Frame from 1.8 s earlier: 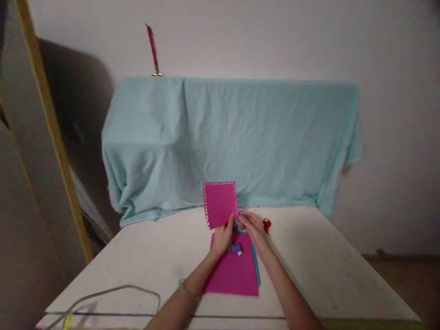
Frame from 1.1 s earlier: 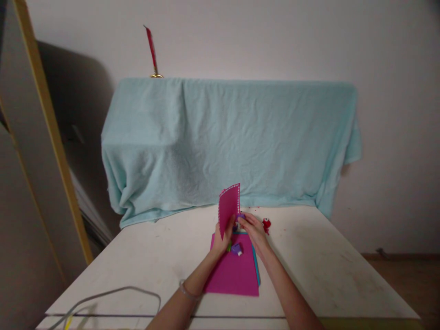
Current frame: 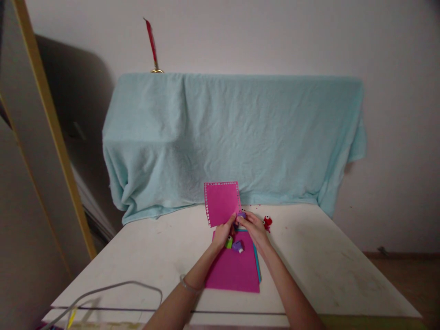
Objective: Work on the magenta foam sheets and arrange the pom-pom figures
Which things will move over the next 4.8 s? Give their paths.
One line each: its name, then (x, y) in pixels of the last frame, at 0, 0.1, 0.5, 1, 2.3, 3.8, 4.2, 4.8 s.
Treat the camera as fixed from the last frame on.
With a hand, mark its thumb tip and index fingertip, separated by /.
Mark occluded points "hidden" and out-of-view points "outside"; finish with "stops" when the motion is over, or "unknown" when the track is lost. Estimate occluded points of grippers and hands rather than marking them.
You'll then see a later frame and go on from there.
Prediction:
left hand: (234, 217)/(237, 230) (236, 221)/(239, 226) (235, 221)/(238, 223) (230, 228)/(234, 216) (234, 230)/(233, 219) unknown

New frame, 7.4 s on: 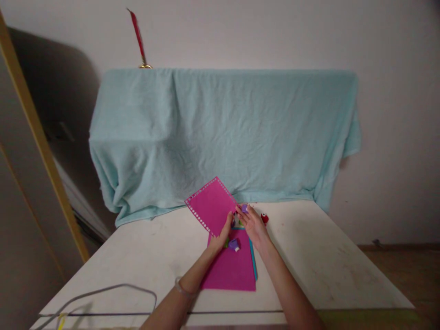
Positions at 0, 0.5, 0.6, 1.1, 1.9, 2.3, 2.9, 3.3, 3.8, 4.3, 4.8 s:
magenta sheet with punched border: (212, 205) (216, 213) (217, 215) (222, 225) (218, 239) (223, 243) (223, 242) (222, 242) (219, 240) stops
purple craft punch: (245, 209) (250, 206) (252, 206) (248, 210) (241, 213) (241, 214) (236, 215) stops
right hand: (248, 208)/(246, 206) (254, 205)/(251, 204) (256, 204)/(254, 203) (251, 207)/(250, 206) (240, 211)/(239, 210) (242, 211)/(241, 210) (240, 210)/(236, 212) (239, 212)/(235, 212) (234, 217)/(234, 212) stops

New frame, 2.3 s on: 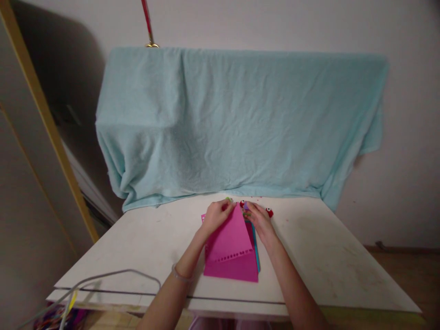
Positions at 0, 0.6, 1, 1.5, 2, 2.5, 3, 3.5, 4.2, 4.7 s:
right hand: (248, 205)/(246, 204) (246, 204)/(242, 205) (245, 205)/(241, 206) (240, 210)/(239, 205) stops

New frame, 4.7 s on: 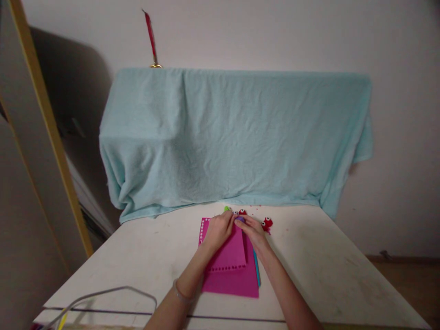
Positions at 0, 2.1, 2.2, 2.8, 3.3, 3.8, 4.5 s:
magenta sheet with punched border: (225, 246) (211, 232) (212, 232) (219, 236) (225, 240) (227, 246) (225, 246)
purple craft punch: (241, 219) (232, 259) (233, 258) (240, 226) (246, 218) (242, 220) (243, 222)
left hand: (235, 217)/(234, 221) (220, 208)/(222, 216) (220, 209)/(223, 216) unknown
right hand: (237, 222)/(236, 216) (238, 274)/(228, 263) (238, 271)/(228, 261) (235, 229)/(235, 225) (242, 218)/(242, 215) (242, 215)/(242, 215) (243, 214)/(244, 219)

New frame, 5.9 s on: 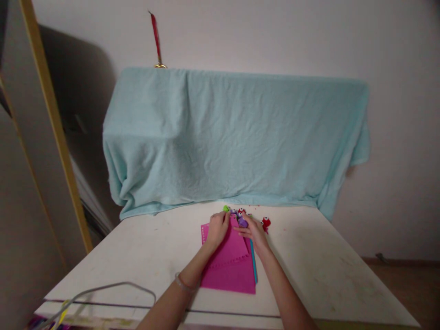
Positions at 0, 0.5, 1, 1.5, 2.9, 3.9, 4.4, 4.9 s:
right hand: (243, 214)/(241, 215) (242, 214)/(240, 216) (243, 213)/(239, 216) (242, 213)/(239, 215) (236, 221)/(234, 217) stops

